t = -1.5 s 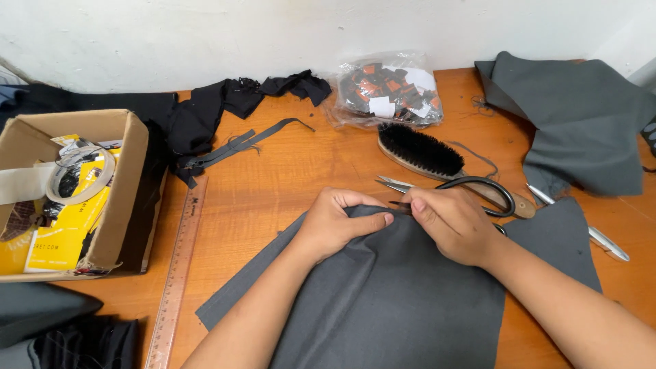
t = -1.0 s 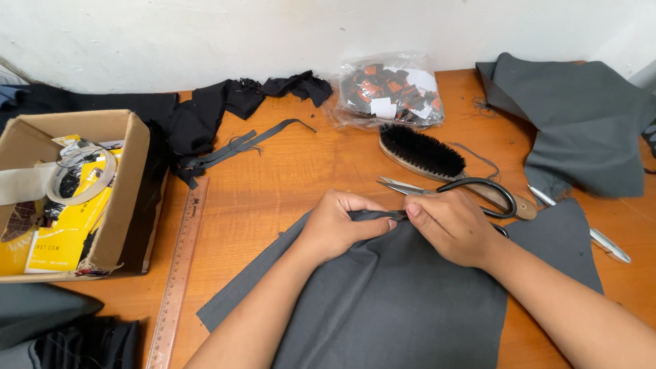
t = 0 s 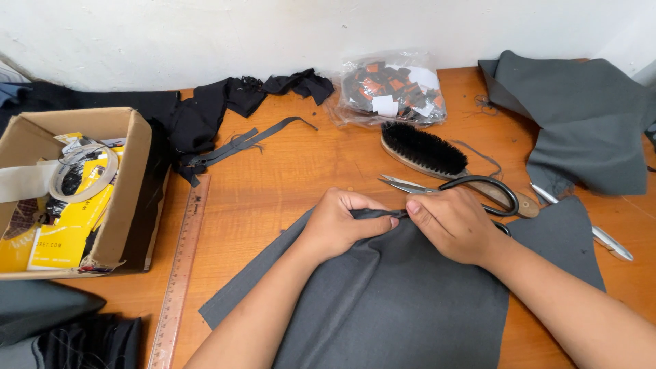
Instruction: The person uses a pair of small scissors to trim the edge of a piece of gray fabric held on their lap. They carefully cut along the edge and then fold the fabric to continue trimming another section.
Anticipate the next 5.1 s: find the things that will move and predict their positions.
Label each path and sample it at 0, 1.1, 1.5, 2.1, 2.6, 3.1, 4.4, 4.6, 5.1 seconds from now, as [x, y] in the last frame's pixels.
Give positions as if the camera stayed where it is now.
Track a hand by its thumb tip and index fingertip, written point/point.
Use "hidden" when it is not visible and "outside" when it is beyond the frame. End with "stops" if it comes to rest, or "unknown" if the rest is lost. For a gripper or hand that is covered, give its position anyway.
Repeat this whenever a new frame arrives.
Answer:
small thread scissors: [404, 212] [401, 213] [402, 213] [401, 211] [397, 212] [398, 213] [429, 191] [428, 206] [439, 206]
left hand: [398, 222]/[396, 213] [398, 223]/[397, 214] [400, 224]/[399, 215] [400, 224]/[399, 216] [399, 224]/[398, 215] [398, 223]/[398, 216] [399, 221]/[400, 211] [399, 219]/[400, 209] [383, 213]/[385, 201]
right hand: [411, 194]/[430, 229] [406, 195]/[427, 228] [408, 195]/[429, 229] [406, 195]/[428, 229] [401, 194]/[420, 228] [402, 194]/[423, 227] [435, 182]/[419, 211] [401, 225]/[408, 219] [413, 221]/[414, 227]

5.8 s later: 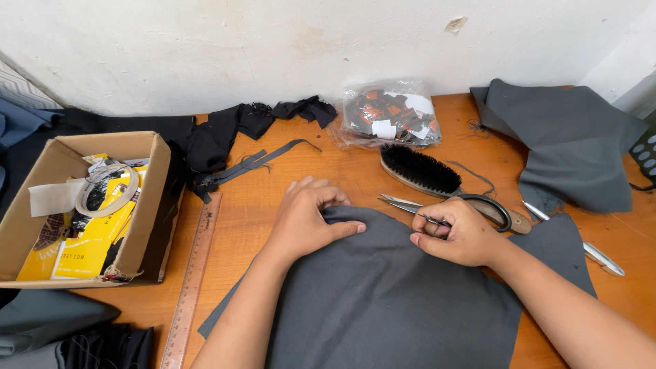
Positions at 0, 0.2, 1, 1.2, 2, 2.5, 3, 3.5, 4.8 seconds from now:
gray fabric piece: [383, 299] [382, 299] [394, 297] [398, 298] [397, 301] [398, 301] [398, 302] [400, 303] [402, 306]
small thread scissors: [436, 220] [435, 221] [434, 224] [431, 224] [408, 227] stops
left hand: [357, 227]/[349, 209] [352, 228]/[341, 219] [387, 223]/[360, 207] [391, 233]/[363, 212] [386, 231]/[357, 221] [387, 231]/[357, 223] [392, 232]/[362, 224] [395, 235]/[364, 227] [396, 238]/[367, 229]
right hand: [417, 239]/[420, 246] [418, 240]/[422, 247] [414, 239]/[417, 246] [415, 226]/[412, 241] [421, 215]/[396, 225] [418, 213]/[408, 239] [417, 213]/[422, 245] [416, 215]/[406, 239] [414, 217]/[420, 247]

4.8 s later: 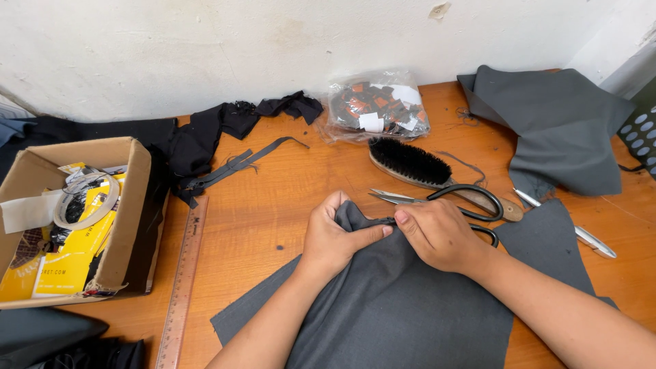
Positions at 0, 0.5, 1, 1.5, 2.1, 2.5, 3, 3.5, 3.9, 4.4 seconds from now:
small thread scissors: [393, 220] [391, 220] [404, 207] [397, 216] stops
right hand: [400, 206]/[408, 237] [398, 205]/[413, 238] [415, 188]/[417, 231] [407, 198]/[417, 237] stops

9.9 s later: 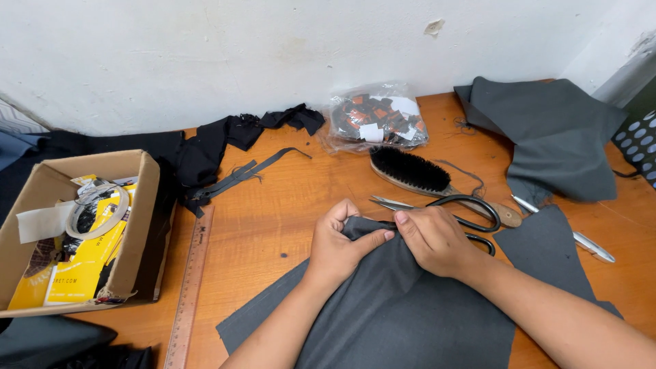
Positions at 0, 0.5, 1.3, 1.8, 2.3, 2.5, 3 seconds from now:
small thread scissors: [394, 224] [394, 225] [394, 225] [393, 226] [394, 227] [393, 228] [407, 210]
right hand: [400, 202]/[416, 243] [401, 203]/[417, 244] [401, 203]/[417, 245] [400, 203]/[419, 244] [400, 203]/[420, 245] [400, 204]/[419, 244] [423, 193]/[426, 235]

